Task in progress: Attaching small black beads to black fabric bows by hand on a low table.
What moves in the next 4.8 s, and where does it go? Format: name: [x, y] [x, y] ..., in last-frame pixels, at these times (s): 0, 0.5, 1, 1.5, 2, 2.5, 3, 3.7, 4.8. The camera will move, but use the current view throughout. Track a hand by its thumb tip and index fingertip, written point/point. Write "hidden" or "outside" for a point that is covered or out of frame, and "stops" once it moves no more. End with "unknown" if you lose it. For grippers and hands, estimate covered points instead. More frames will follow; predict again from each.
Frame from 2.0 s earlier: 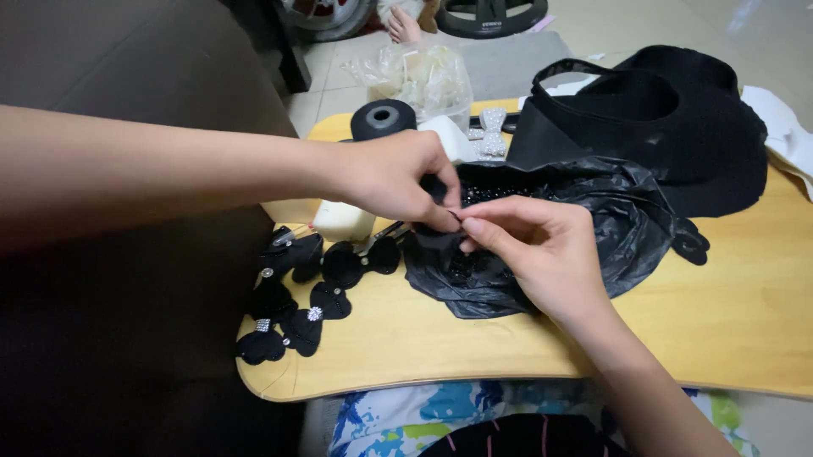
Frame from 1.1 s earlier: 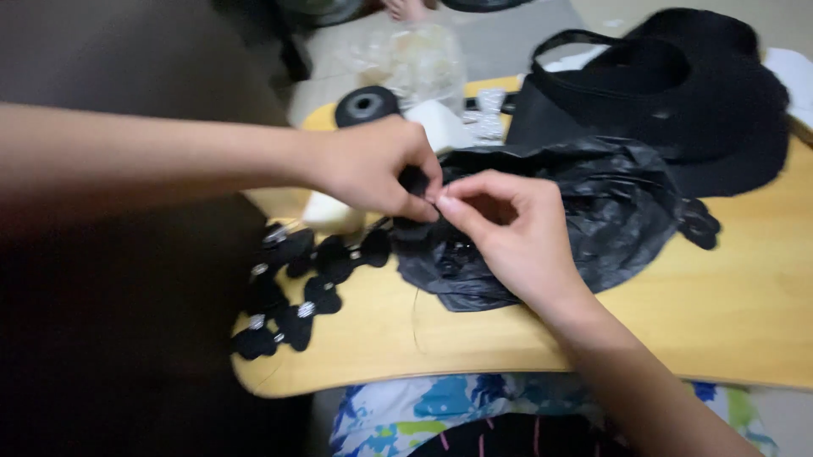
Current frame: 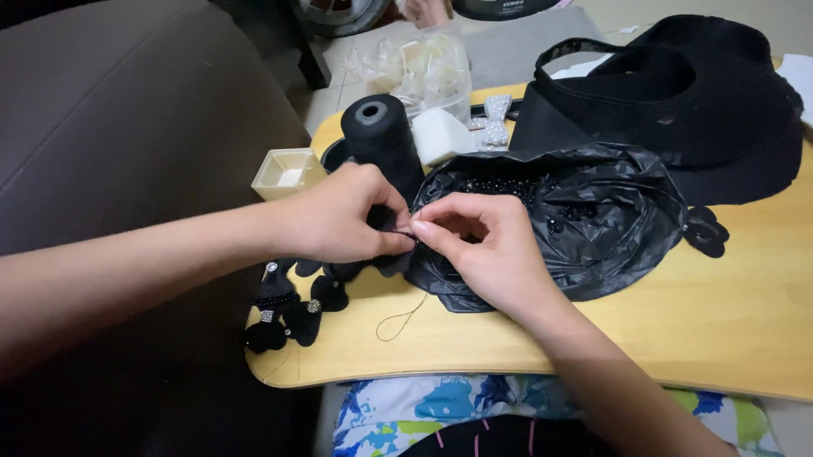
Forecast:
black fabric bow: [387, 239] [369, 266] [318, 250] [325, 252] [331, 257] [345, 253] [365, 250] [376, 265] [399, 247]
sewing needle with black thread: [409, 228] [621, 120] [539, 165] [528, 193] [523, 195] [526, 194] [531, 190] hidden hidden
left hand: [401, 243]/[392, 247] [374, 285]/[368, 286] [303, 269]/[306, 271] [310, 263]/[306, 263] [323, 271]/[321, 266] [343, 252]/[338, 236] [360, 255]/[359, 243] [374, 266]/[362, 267] [401, 257]/[397, 258]
right hand: [420, 232]/[411, 223] [608, 129]/[599, 137] [547, 178]/[540, 183] [540, 198]/[530, 205] [536, 198]/[525, 203] [541, 196]/[528, 203] [544, 193]/[533, 199] [519, 217]/[526, 144] [460, 260]/[457, 193]

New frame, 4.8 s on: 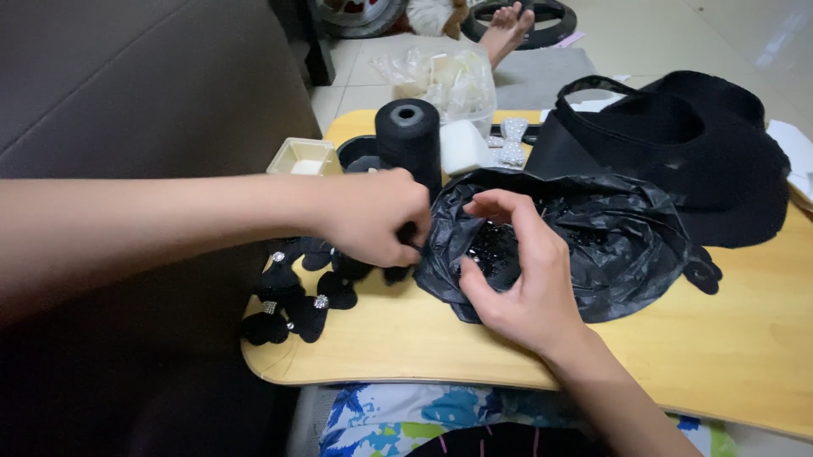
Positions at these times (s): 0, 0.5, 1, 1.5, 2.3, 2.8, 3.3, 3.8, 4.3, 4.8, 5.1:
black fabric bow: [405, 246] [432, 234] [432, 227] [432, 221] [433, 219] [431, 218] [431, 220] [435, 238] [430, 219] [431, 211] [434, 209]
sewing needle with black thread: hidden hidden [458, 233] [457, 234] [451, 233] [450, 233] [447, 239] [443, 245] [449, 237] [459, 227] [466, 219]
left hand: [407, 256]/[401, 257] [436, 245]/[432, 248] [446, 236]/[440, 243] [446, 242]/[446, 240] [440, 237]/[439, 241] [435, 236]/[432, 246] [436, 236]/[435, 243] [438, 249]/[434, 247] [423, 237]/[426, 230] [427, 230]/[425, 223] [432, 230]/[429, 225]
right hand: [469, 265]/[477, 200] [447, 264]/[443, 221] [464, 241]/[456, 247] [464, 242]/[454, 257] [464, 234]/[452, 252] [462, 233]/[450, 251] [456, 243]/[447, 265] [455, 248]/[444, 265] [460, 242]/[450, 258] [472, 233]/[461, 250] [474, 230]/[466, 248]

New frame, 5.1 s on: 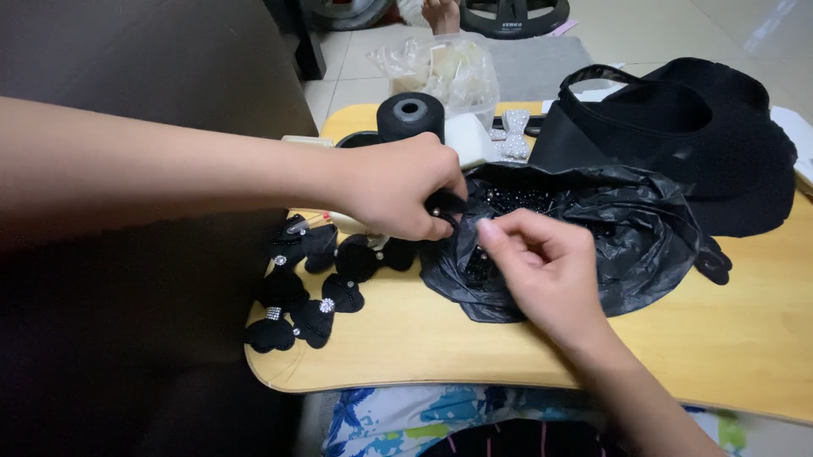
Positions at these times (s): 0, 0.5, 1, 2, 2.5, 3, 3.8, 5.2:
black fabric bow: [445, 209] [453, 199] [444, 195] [449, 197] [436, 207] [443, 205] [440, 200] [434, 170]
sewing needle with black thread: [479, 220] [504, 213] [527, 207] [525, 206] [524, 207] [523, 207] [524, 205] [545, 195]
left hand: [443, 231]/[440, 227] [453, 216]/[455, 213] [443, 213]/[444, 206] [450, 219]/[449, 212] [435, 227]/[433, 220] [441, 227]/[440, 218] [436, 219]/[435, 214] [422, 187]/[426, 173]
right hand: [487, 231]/[479, 249] [525, 207]/[521, 186] [534, 214]/[535, 228] [533, 210]/[535, 234] [532, 212]/[533, 238] [530, 212]/[533, 238] [531, 211]/[533, 235] [554, 203]/[559, 226]

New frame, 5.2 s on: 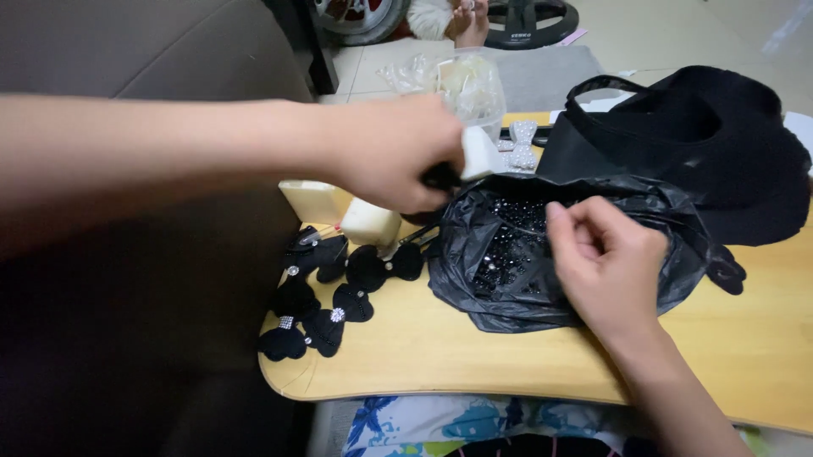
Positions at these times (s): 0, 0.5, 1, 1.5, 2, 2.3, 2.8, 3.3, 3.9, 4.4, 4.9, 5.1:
black fabric bow: [440, 182] [463, 203] [468, 205] [468, 211] [462, 197] [432, 211] [464, 226] [422, 228] [428, 231] [434, 233] [447, 238] [451, 242]
sewing needle with black thread: [551, 204] [581, 204] [590, 205] [631, 199] [628, 175] [584, 190] [517, 213] [458, 234] [487, 208] [466, 232] [488, 222] [500, 211]
left hand: [428, 199]/[431, 185] [452, 219]/[465, 207] [457, 219]/[471, 208] [461, 227]/[463, 219] [438, 220]/[436, 218] [426, 230]/[417, 233] [454, 250]/[460, 226] [449, 236]/[443, 233] [456, 233]/[454, 225] [454, 231]/[455, 226] [471, 234]/[472, 229] [477, 242]/[478, 231]
right hand: [560, 212]/[566, 235] [589, 211]/[594, 237] [598, 211]/[601, 238] [637, 206]/[639, 210] [635, 185]/[650, 199] [556, 243]/[580, 178] [493, 245]/[490, 194] [472, 242]/[460, 243] [494, 215]/[487, 220] [486, 248]/[469, 244] [502, 230]/[488, 232] [513, 221]/[498, 222]

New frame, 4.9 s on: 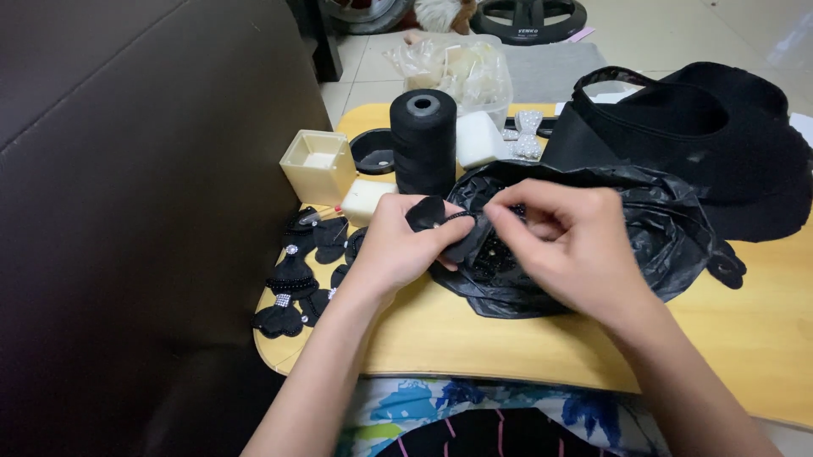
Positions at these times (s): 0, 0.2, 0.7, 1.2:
black fabric bow: [443, 226] [446, 229] [444, 221] [350, 213]
sewing needle with black thread: [485, 208] [497, 198] [496, 197] [539, 178]
left hand: [467, 222]/[468, 217] [472, 230]/[474, 220] [474, 222]/[474, 206] [350, 193]/[366, 181]
right hand: [498, 217]/[485, 218] [510, 208]/[495, 209] [513, 206]/[501, 201] [551, 182]/[550, 182]

